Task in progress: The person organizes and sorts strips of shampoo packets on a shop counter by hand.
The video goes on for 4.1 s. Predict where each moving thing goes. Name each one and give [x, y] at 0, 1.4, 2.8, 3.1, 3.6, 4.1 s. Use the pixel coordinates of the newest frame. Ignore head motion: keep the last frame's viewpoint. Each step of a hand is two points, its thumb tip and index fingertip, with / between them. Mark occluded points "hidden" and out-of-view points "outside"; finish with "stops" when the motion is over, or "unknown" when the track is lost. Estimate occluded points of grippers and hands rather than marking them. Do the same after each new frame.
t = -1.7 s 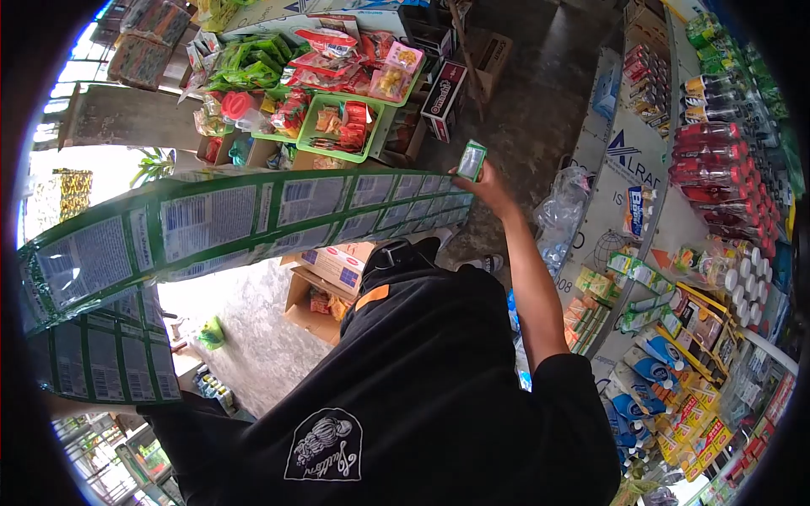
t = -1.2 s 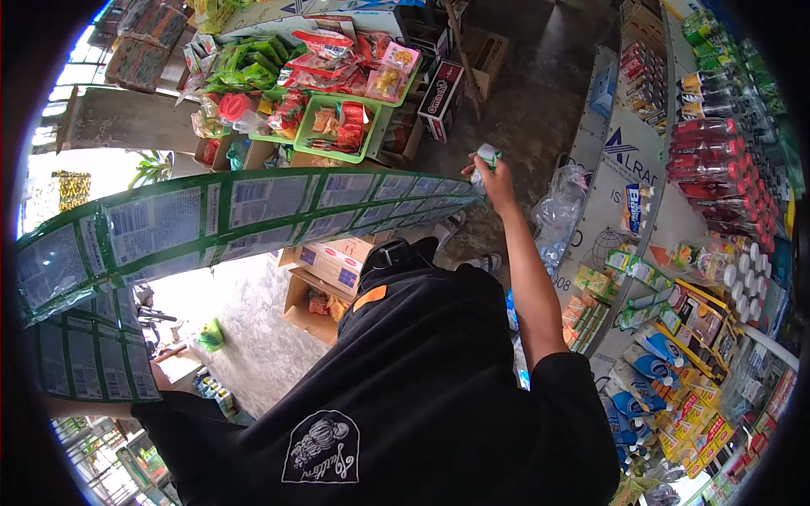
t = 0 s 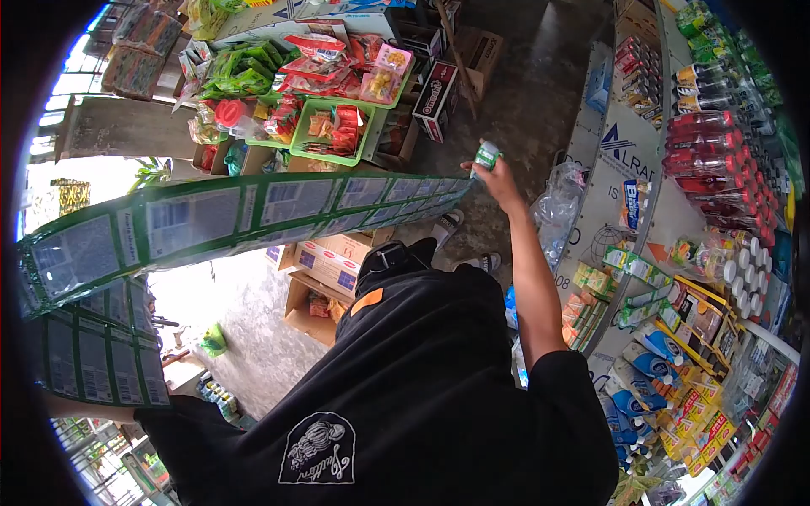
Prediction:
wide sheet of green shampoo packets: [146, 231] [132, 259] [292, 270] [314, 256] [330, 253] [330, 253]
narrow strip of green shampoo packets: [485, 159] [514, 159] [449, 156] [445, 140] [400, 86] [486, 116]
right hand: [473, 164]/[480, 140] [496, 169]/[516, 131] [470, 139]/[473, 120] [456, 134]/[459, 115] [439, 62]/[410, 68] [548, 77]/[507, 53]

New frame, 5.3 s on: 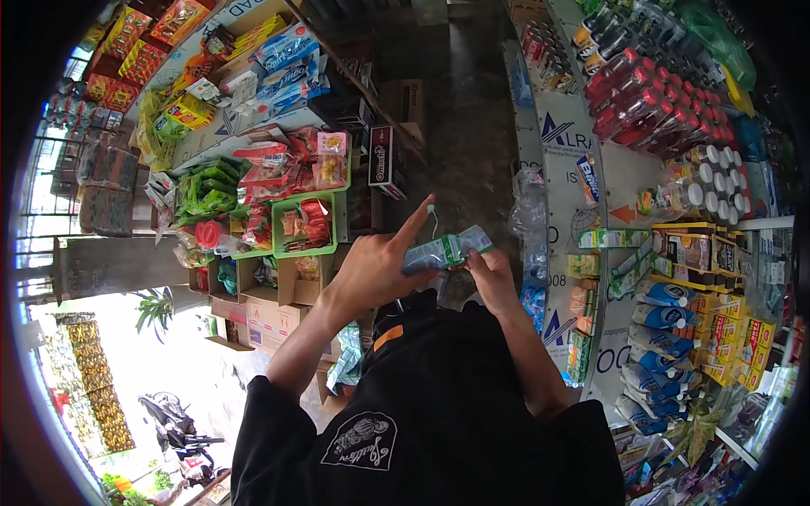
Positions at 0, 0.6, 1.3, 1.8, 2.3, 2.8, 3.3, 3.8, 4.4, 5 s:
narrow strip of green shampoo packets: [447, 249] [447, 245] [430, 264] [391, 275] [388, 266] [387, 284] [382, 293] [392, 298] [402, 295] [419, 292]
left hand: [430, 275]/[425, 193] [412, 279]/[442, 205] [420, 262]/[430, 217] [389, 260]/[404, 226] [355, 263]/[388, 245] [332, 281]/[374, 252] [329, 285]/[374, 257] [377, 309]/[392, 272] [374, 283]/[385, 247] [387, 281]/[406, 235]
right hand: [471, 251]/[455, 246] [457, 249]/[443, 263] [445, 266]/[443, 256] [424, 272]/[420, 264] [437, 261]/[436, 262] [431, 267]/[431, 265] [418, 282]/[415, 277] [422, 293]/[419, 287] [446, 275]/[451, 273] [455, 286]/[447, 284]

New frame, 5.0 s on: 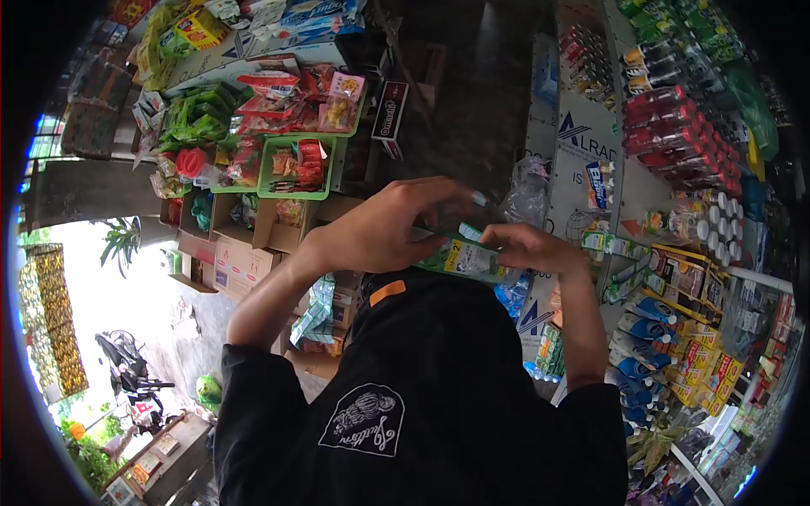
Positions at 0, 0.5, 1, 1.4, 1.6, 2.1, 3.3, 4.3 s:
narrow strip of green shampoo packets: [463, 258] [500, 270] [514, 277] [529, 269] [539, 283] [535, 290] [537, 301] [528, 290]
left hand: [439, 240]/[476, 194] [483, 257]/[532, 228] [508, 263]/[564, 246] [527, 278]/[580, 291] [535, 290]/[584, 303] [531, 276]/[586, 224] [541, 293]/[584, 269] [529, 289]/[582, 242]
right hand: [495, 258]/[483, 254] [494, 258]/[484, 272] [513, 265]/[507, 277] [523, 271]/[510, 267] [534, 270]/[515, 261] [541, 288]/[535, 293] [555, 305]/[545, 307] [533, 295]/[532, 295]

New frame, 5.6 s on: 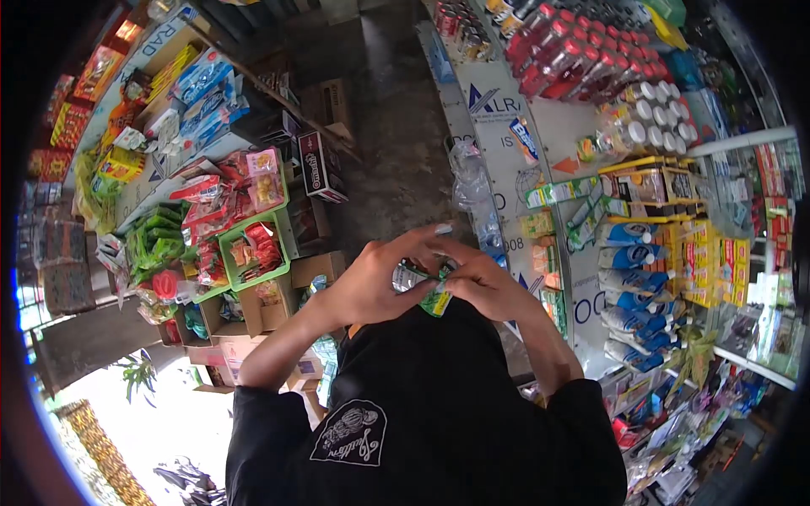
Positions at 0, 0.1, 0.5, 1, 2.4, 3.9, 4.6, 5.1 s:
narrow strip of green shampoo packets: [434, 293] [440, 299] [466, 306] [485, 302] [491, 302] [491, 310] [500, 296] [496, 285]
left hand: [429, 286]/[445, 222] [437, 289]/[459, 226] [469, 298]/[500, 234] [487, 296]/[527, 250] [485, 296]/[521, 248] [480, 300]/[509, 238] [493, 291]/[511, 244] [487, 284]/[480, 257]
right hand: [447, 286]/[445, 296] [459, 292]/[454, 300] [488, 308]/[482, 310] [499, 303]/[493, 306] [510, 301]/[495, 304] [512, 312]/[502, 315] [510, 298]/[501, 302] [504, 288]/[497, 294]

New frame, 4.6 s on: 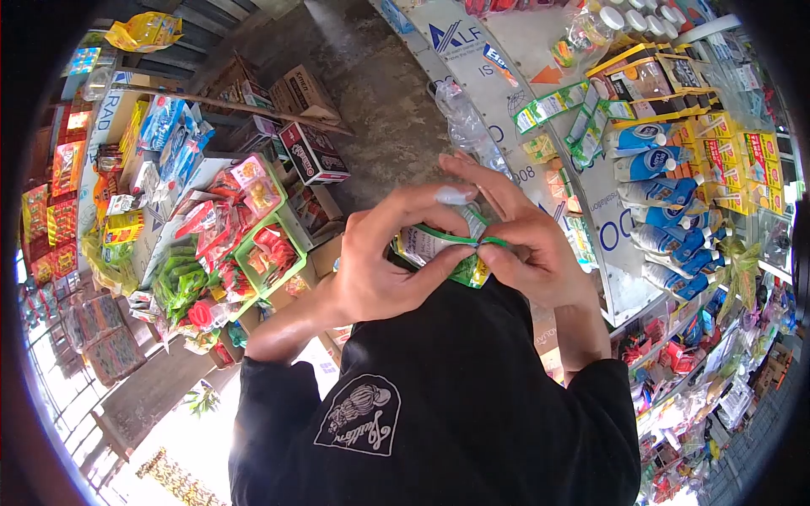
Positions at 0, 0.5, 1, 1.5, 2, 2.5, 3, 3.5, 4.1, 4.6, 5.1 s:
narrow strip of green shampoo packets: [466, 256] [461, 243] [465, 232] [475, 228] [480, 266] [475, 272] [474, 260] [521, 218] [483, 180] [487, 167] [510, 145]
small piece of green shampoo packets: hidden hidden [411, 238] [406, 219] [450, 235] [463, 223] [445, 255] hidden hidden hidden hidden
left hand: [459, 250]/[456, 189] [452, 243]/[424, 214] [404, 222]/[375, 206] [403, 198]/[388, 159] [442, 210]/[422, 177] [444, 213]/[420, 179] [483, 284]/[477, 204] [389, 176]/[421, 172] [440, 215]/[434, 216] [485, 191]/[485, 177] [486, 191]/[481, 153]
right hand: [479, 256]/[476, 260] [470, 245]/[470, 251] [475, 235]/[475, 243] [494, 226]/[489, 239] [489, 257]/[481, 263] [482, 280]/[483, 272] [483, 276]/[490, 266] [532, 217]/[521, 218] [515, 200]/[512, 211] [500, 168]/[495, 180] [546, 115]/[525, 122]

